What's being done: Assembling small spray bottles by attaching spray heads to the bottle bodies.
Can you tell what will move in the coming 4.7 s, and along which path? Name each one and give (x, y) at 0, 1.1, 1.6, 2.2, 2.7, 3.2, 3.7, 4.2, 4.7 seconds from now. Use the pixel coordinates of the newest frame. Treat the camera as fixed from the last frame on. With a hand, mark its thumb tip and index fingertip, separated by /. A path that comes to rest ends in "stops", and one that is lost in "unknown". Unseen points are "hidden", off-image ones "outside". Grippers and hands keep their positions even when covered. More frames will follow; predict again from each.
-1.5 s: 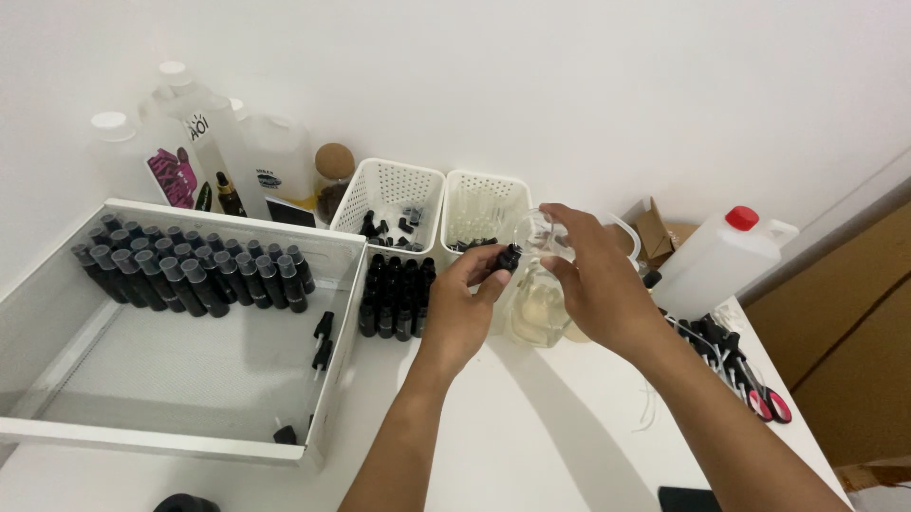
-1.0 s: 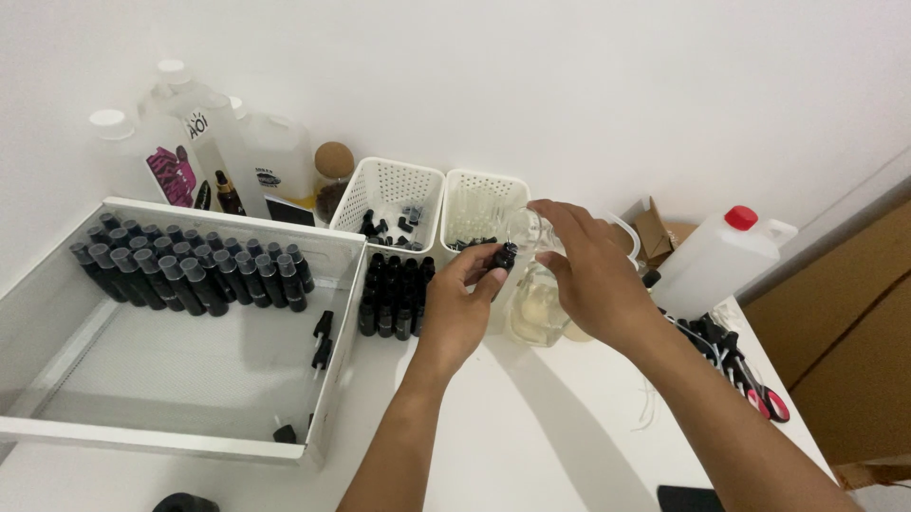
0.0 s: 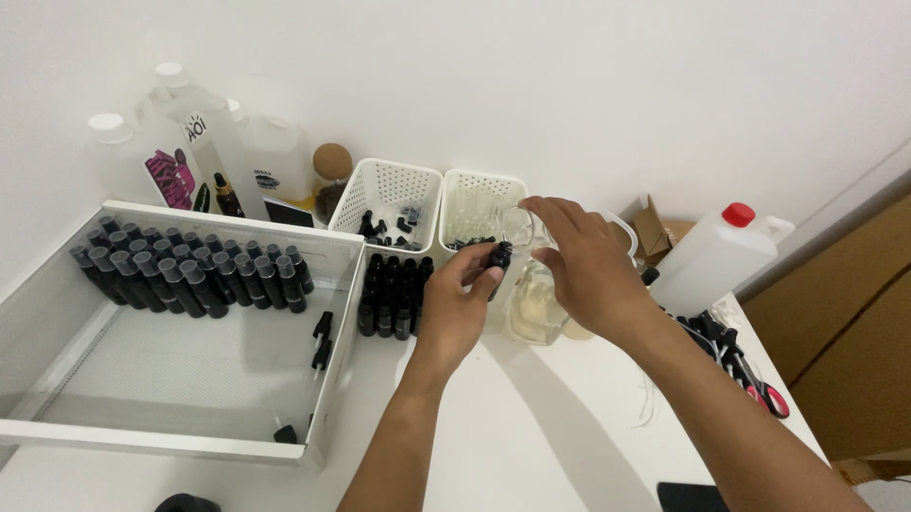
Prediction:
small clear glass beaker: (524, 228) (518, 226) (516, 225) (514, 223) (510, 223) (509, 223) (506, 223) stops
right hand: (542, 252)/(525, 207) (535, 250)/(518, 203) (535, 249)/(517, 205) (535, 247)/(515, 205) (532, 246)/(512, 205) (530, 246)/(506, 205) (529, 243)/(502, 205) (527, 246)/(499, 206) (542, 246)/(482, 211)

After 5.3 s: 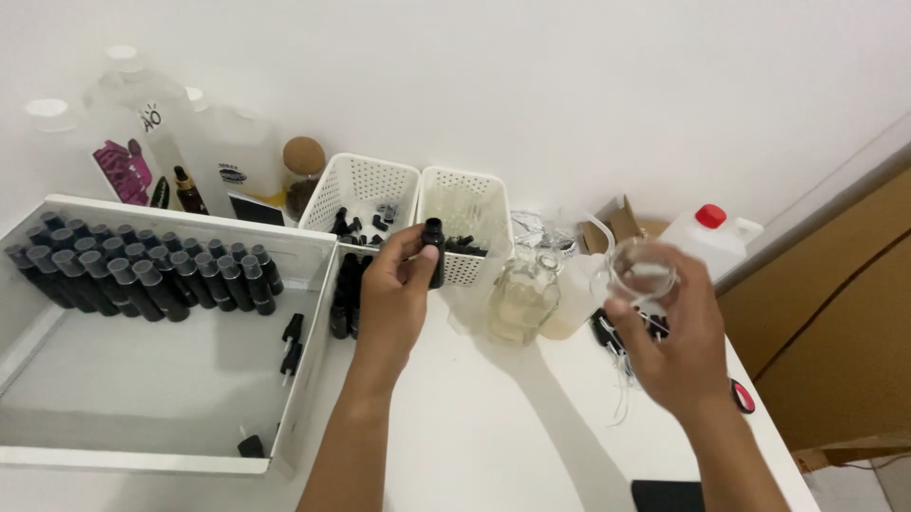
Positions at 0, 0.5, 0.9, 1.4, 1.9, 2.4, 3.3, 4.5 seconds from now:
small black bottle body: (433, 256) (431, 252) (420, 248) (418, 242) (426, 241) (427, 240) (441, 243) (439, 257)
small clear glass beaker: (641, 274) (579, 388) (560, 388) stops
black spray head with dip tube: hidden hidden hidden hidden (629, 307) (703, 217) (570, 220) (479, 221)
left hand: (431, 250)/(427, 227) (431, 246)/(428, 223) (418, 241)/(411, 218) (424, 241)/(410, 218) (435, 241)/(429, 221) (437, 244)/(431, 220) (452, 248)/(448, 223) (460, 251)/(453, 230)
right hand: (611, 300)/(637, 255) (574, 406)/(588, 379) (638, 358)/(640, 339) (642, 314)/(636, 302) (652, 316)/(634, 297) (694, 236)/(708, 198) (566, 231)/(561, 210) (464, 234)/(474, 228)

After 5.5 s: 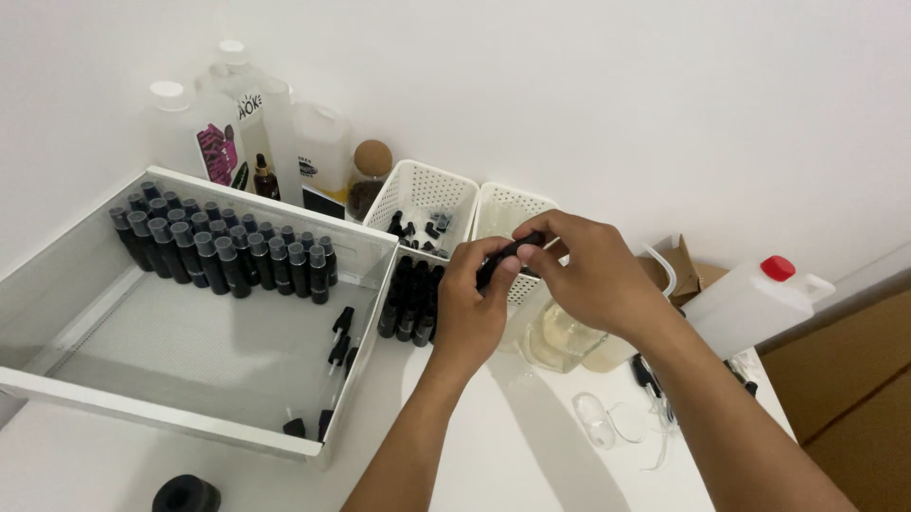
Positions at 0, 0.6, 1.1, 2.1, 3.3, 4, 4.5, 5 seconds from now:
small black bottle body: (492, 269) (497, 270) (496, 271) (500, 268) (541, 302) (539, 282) (536, 302) (547, 328)
black spray head with dip tube: (528, 243) (529, 241) (530, 240) (531, 231) (559, 250) (569, 248) (542, 244) (540, 278)
left hand: (516, 258)/(510, 245) (518, 260)/(519, 249) (521, 260)/(519, 247) (518, 263)/(519, 244) (546, 301)/(566, 294) (546, 292)/(546, 250) (564, 298)/(564, 275) (571, 284)/(580, 295)
right hand: (527, 248)/(520, 236) (519, 247)/(522, 235) (512, 246)/(528, 237) (514, 231)/(540, 248) (548, 271)/(526, 267) (551, 258)/(540, 241) (555, 320)/(526, 283) (550, 337)/(525, 321)

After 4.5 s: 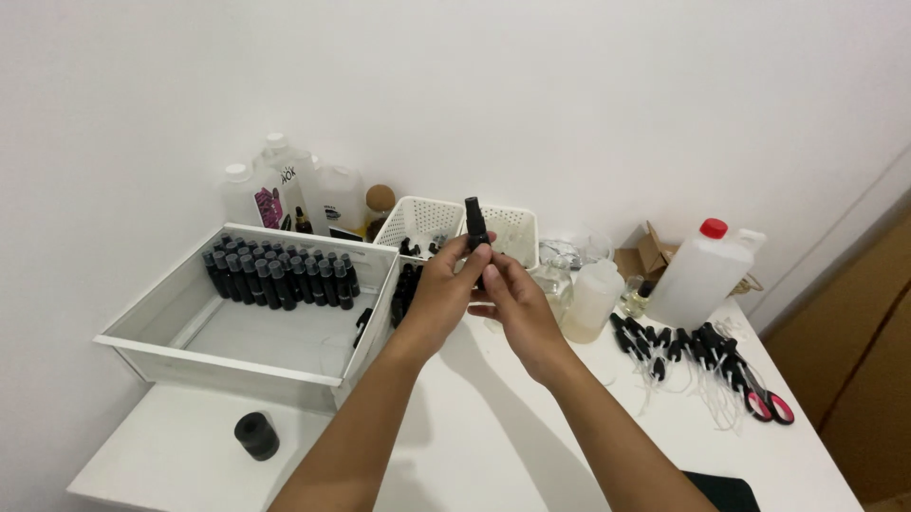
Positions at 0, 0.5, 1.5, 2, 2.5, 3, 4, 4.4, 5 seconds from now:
small black bottle body: (478, 259) (491, 277) (522, 260) (526, 254) (528, 253) (524, 258) (510, 255) (496, 258) (503, 249)
black spray head with dip tube: (474, 218) (479, 242) (524, 218) (518, 214) (518, 212) (513, 217) (497, 217) (480, 223) (494, 216)
small clear plastic cap: hidden hidden hidden hidden hidden hidden (465, 199) (470, 200) (493, 201)
left hand: (489, 247)/(496, 238) (491, 237)/(508, 249) (438, 223)/(441, 220) (420, 246)/(424, 242) (416, 247)/(420, 248) (419, 250)/(424, 252) (463, 201)/(475, 196) (467, 203)/(484, 194) (496, 207)/(505, 202)
right hand: (489, 266)/(477, 253) (496, 286)/(483, 281) (531, 261)/(525, 252) (530, 256)/(528, 241) (535, 255)/(526, 242) (530, 261)/(525, 245) (515, 260)/(511, 243) (501, 264)/(495, 245) (505, 262)/(508, 243)

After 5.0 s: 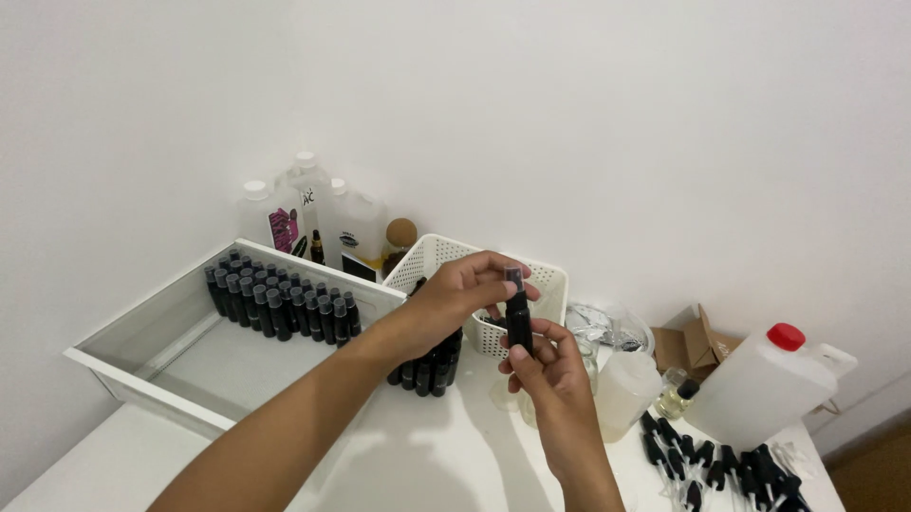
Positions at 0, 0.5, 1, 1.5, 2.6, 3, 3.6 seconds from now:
small black bottle body: (520, 330) (515, 330) (459, 323) (447, 322) (455, 328) (456, 329) (299, 295)
black spray head with dip tube: (515, 289) (514, 291) (460, 290) (448, 290) (459, 300) (461, 301) (307, 268)
small clear plastic cap: (514, 277) (514, 283) (460, 281) (448, 281) (460, 294) (462, 296) (308, 263)
left hand: (516, 286)/(529, 279) (514, 259)/(533, 318) (464, 265)/(471, 302) (450, 259)/(462, 294) (461, 281)/(469, 299) (465, 282)/(468, 300) (317, 273)/(313, 279)
right hand: (519, 348)/(527, 322) (506, 353)/(527, 314) (556, 338)/(551, 342) (562, 338)/(556, 341) (557, 340)/(556, 341) (557, 339)/(556, 342) (563, 346)/(559, 345)

